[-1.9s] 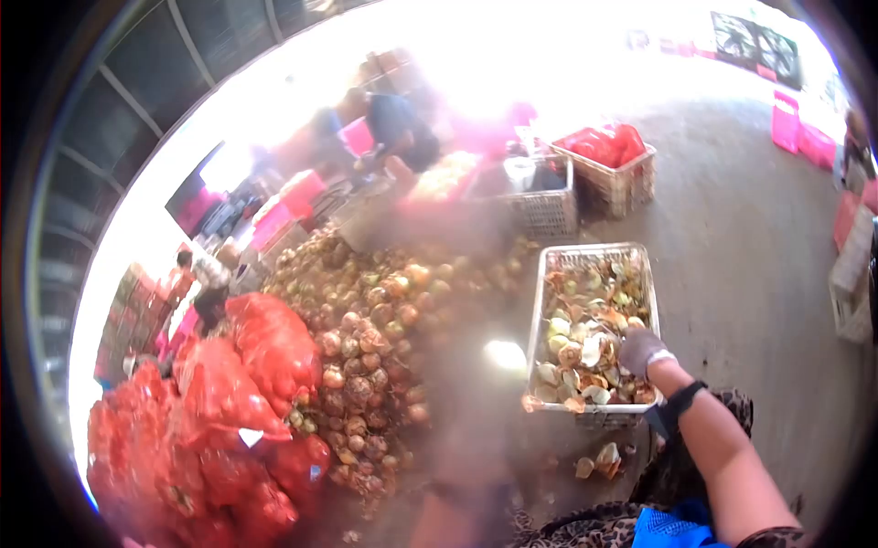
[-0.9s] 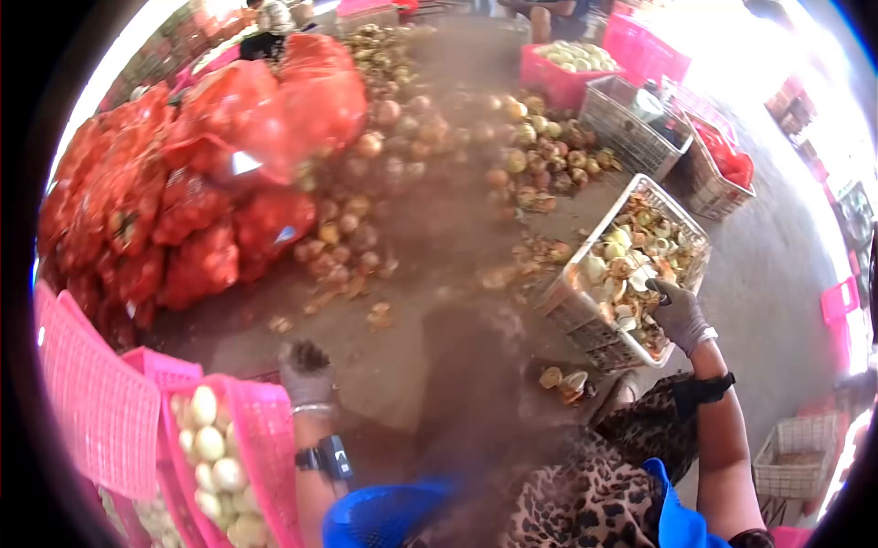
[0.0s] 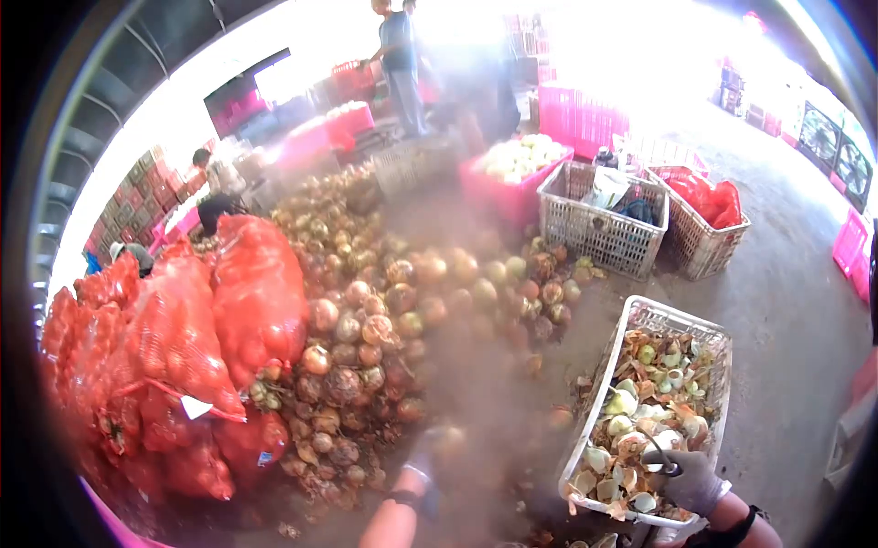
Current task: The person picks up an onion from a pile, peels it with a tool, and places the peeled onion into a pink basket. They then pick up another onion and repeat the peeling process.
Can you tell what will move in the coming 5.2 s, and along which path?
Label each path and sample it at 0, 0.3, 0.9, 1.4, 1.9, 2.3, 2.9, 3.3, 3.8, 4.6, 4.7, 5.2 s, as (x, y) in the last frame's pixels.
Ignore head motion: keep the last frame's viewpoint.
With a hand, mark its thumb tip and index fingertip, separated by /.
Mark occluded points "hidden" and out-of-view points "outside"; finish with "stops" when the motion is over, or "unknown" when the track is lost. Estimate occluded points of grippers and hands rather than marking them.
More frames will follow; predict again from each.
small curved knife: (658, 453) (688, 485) (730, 482) (711, 527) (686, 522) (682, 512) (667, 517) (696, 513) (689, 507) (706, 518) (695, 521) (673, 527)
orange-brown onion, white inside: (447, 441) (604, 499) (723, 513) (711, 502) (694, 508) (691, 518) (683, 535) (687, 542) (666, 523) (697, 507) (710, 514) (684, 514)
left hand: (445, 429)/(456, 430) (598, 494)/(620, 483) (742, 522)/(735, 494) (723, 531)/(712, 466) (703, 538)/(692, 465) (700, 541)/(697, 474) outside/(686, 499) outside/(696, 510) (670, 519)/(665, 496) (701, 532)/(689, 493) (713, 543)/(706, 492) (692, 541)/(682, 491)
right hand: (654, 480)/(649, 464) (681, 514)/(648, 507) (727, 488)/(718, 476) (709, 541)/(709, 533) outside/(684, 538) (694, 534)/(702, 523) (672, 541)/(673, 531) (687, 547)/(690, 522) (683, 533)/(682, 521) (706, 537)/(719, 508) (702, 535)/(716, 510) (683, 541)/(703, 501)

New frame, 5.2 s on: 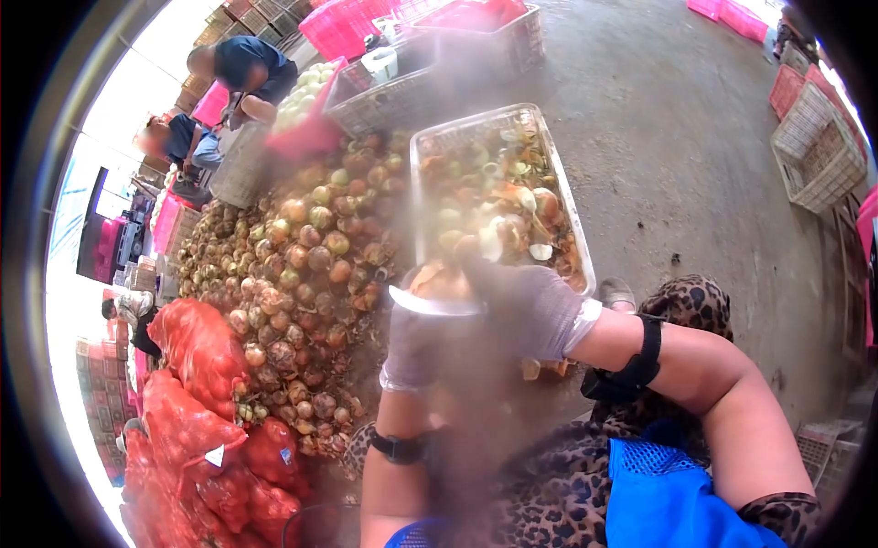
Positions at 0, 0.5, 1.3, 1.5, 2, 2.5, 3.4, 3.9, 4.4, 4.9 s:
small curved knife: (447, 307) (477, 277) (464, 270) (484, 229) (497, 226) (450, 257) (573, 125) hidden hidden hidden
orange-brown onion, white inside: (442, 289) (391, 280) (398, 264) (408, 272) (423, 293) (396, 308) (348, 325) outside outside hidden
left hand: (459, 314)/(443, 268) (382, 302)/(394, 263) (406, 287)/(391, 253) (422, 293)/(406, 254) (414, 306)/(427, 256) (360, 330)/(400, 263) (373, 344)/(366, 306) outside outside outside
right hand: (484, 318)/(472, 266) (483, 303)/(473, 256) (468, 300)/(463, 283) (476, 251)/(470, 242) (484, 259)/(478, 250) (444, 275)/(435, 256) (600, 128)/(598, 141) (495, 257)/(479, 243) (382, 397)/(369, 384) (349, 486)/(338, 478)

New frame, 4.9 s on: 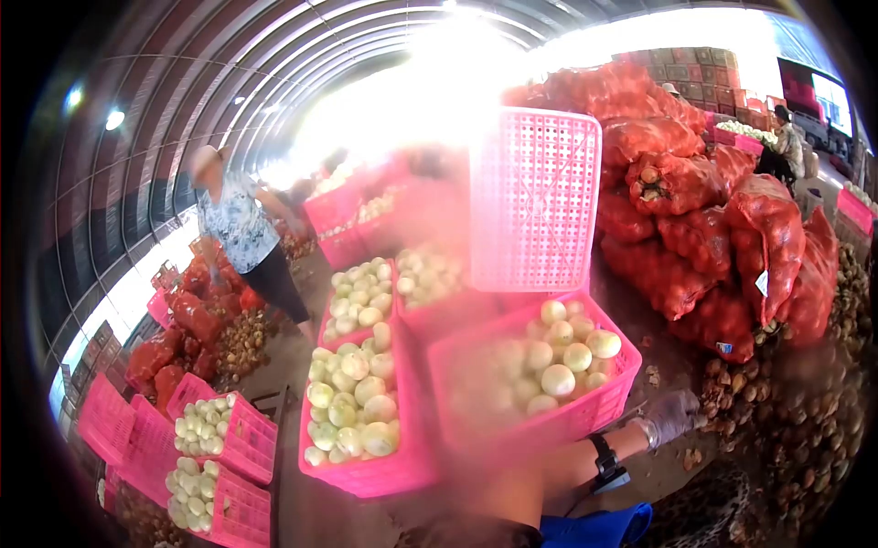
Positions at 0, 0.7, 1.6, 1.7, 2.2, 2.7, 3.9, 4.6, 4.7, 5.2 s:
left hand: (698, 423)/(688, 419) (642, 493)/(646, 476) (723, 478)/(722, 465) (748, 474)/(751, 460) (774, 501)/(785, 495) unknown
right hand: (744, 488)/(749, 475) (715, 490)/(718, 474) unknown

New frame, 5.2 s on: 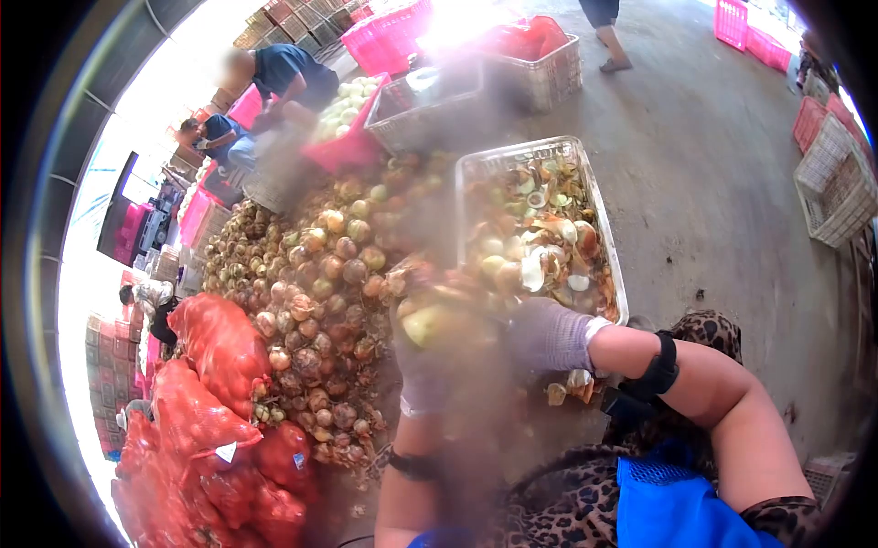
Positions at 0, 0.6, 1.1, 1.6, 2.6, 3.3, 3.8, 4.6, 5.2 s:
small curved knife: (483, 314) (457, 268) (527, 248) (507, 236) (500, 312) (479, 301) (525, 236) (516, 253) (503, 263)
large yellow-green onion: (431, 316) (451, 313) (467, 305) (460, 291) (476, 310) (420, 289) (411, 291) (470, 301) (469, 294)
left hand: (445, 338)/(424, 285) (473, 326)/(439, 280) (474, 332)/(457, 293) (481, 326)/(448, 260) (507, 335)/(466, 279) (409, 309)/(425, 272) (442, 291)/(436, 265) (497, 310)/(482, 268) (472, 318)/(456, 254)
right hand: (519, 360)/(518, 349) (476, 292)/(488, 279) (517, 271)/(512, 262) (512, 270)/(504, 267) (522, 323)/(515, 280) (493, 334)/(469, 263) (515, 261)/(510, 241) (516, 287)/(505, 275) (502, 311)/(499, 264)

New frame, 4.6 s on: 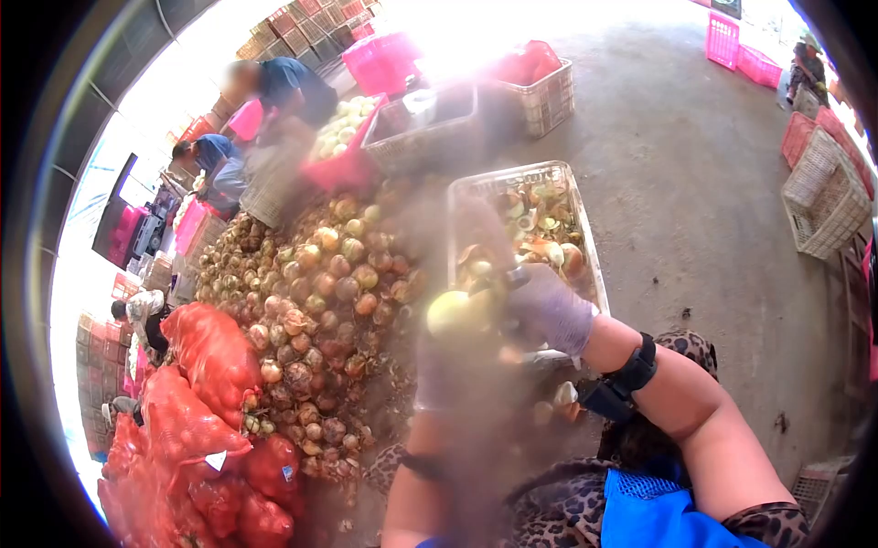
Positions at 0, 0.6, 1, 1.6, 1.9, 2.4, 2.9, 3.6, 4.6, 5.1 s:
small curved knife: (502, 274) (489, 282) (491, 327) (443, 327) (493, 294) (522, 279) (544, 283) (570, 282) hidden hidden
large yellow-green onion: (458, 316) (456, 311) (440, 314) (415, 306) (434, 314) (493, 304) (522, 296) (535, 290) (306, 500) outside
left hand: (482, 325)/(470, 287) (459, 331)/(446, 274) (457, 329)/(417, 286) (433, 312)/(421, 293) (431, 323)/(450, 288) (524, 330)/(479, 272) (530, 309)/(508, 273) (520, 312)/(515, 262) outside/(312, 529) outside
right hand: (502, 306)/(492, 294) (487, 327)/(485, 284) (496, 339)/(469, 301) (475, 339)/(461, 299) (484, 296)/(480, 295) (506, 299)/(506, 298) (524, 314)/(533, 287) (547, 308)/(556, 226) (503, 333)/(493, 316) (472, 348)/(463, 330)

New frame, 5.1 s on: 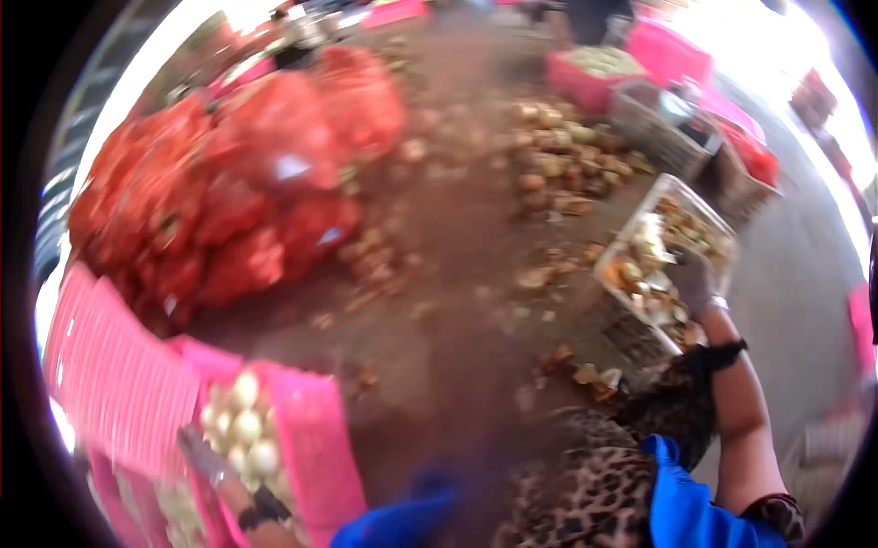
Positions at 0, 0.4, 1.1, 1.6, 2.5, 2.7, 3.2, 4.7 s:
small curved knife: hidden (679, 244) (688, 236) (702, 245) (684, 243) (678, 248) (663, 239) (735, 229)
small yellowish onion: hidden hidden (558, 189) (602, 215) (675, 194) (670, 197) (659, 200) (679, 248)
left hand: (198, 395)/(193, 391) (485, 201)/(479, 189) (563, 194)/(559, 189) (601, 203)/(607, 214) (693, 207)/(676, 182) (686, 201)/(668, 184) (663, 199)/(658, 199) (687, 268)/(682, 238)
right hand: (669, 267)/(667, 252) (679, 253)/(678, 239) (688, 246)/(689, 235) (699, 254)/(699, 244) (686, 256)/(689, 245) (683, 269)/(684, 255) (673, 261)/(676, 250) (709, 256)/(707, 254)

